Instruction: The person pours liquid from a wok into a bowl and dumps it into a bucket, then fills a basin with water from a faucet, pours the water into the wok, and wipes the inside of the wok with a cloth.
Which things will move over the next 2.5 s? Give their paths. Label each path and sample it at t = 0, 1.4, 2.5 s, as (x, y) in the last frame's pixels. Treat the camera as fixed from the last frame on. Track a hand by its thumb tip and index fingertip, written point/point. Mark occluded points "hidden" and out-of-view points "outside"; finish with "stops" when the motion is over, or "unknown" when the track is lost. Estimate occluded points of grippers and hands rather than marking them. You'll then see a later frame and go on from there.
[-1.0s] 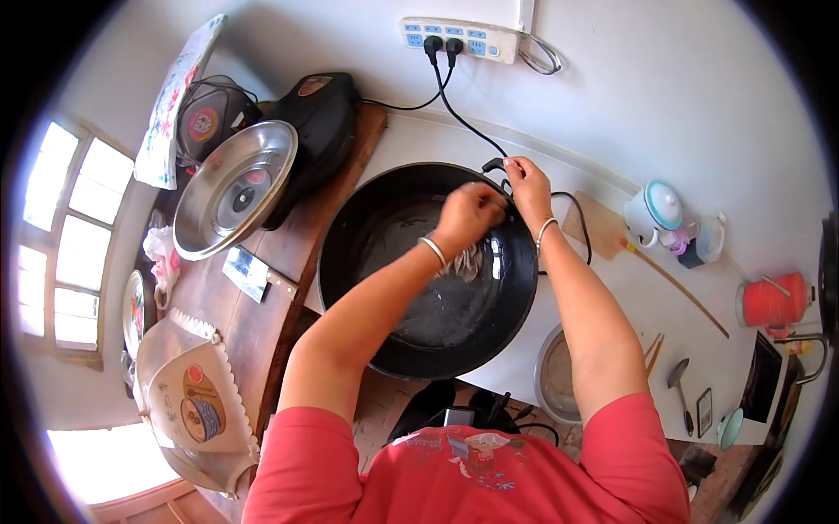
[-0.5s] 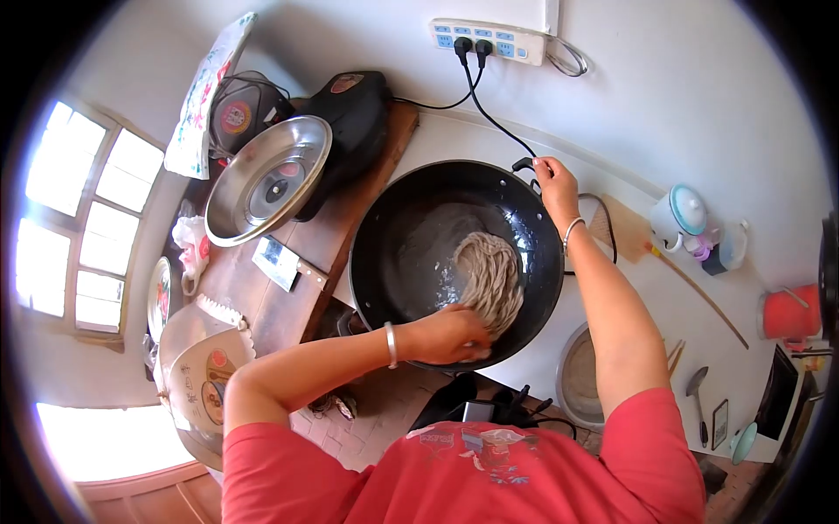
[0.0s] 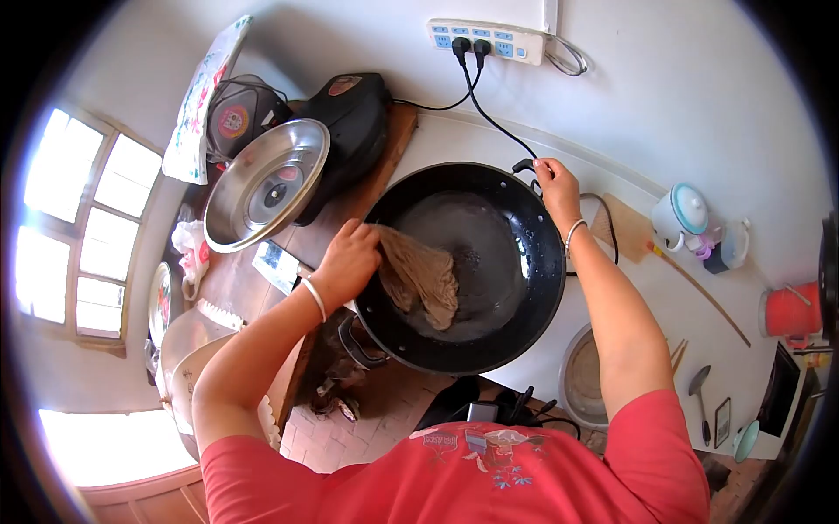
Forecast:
brown dishcloth: (419, 276) (477, 308) (481, 269)
left hand: (371, 266)/(368, 264) (473, 298)/(466, 295) (467, 272)/(472, 244)

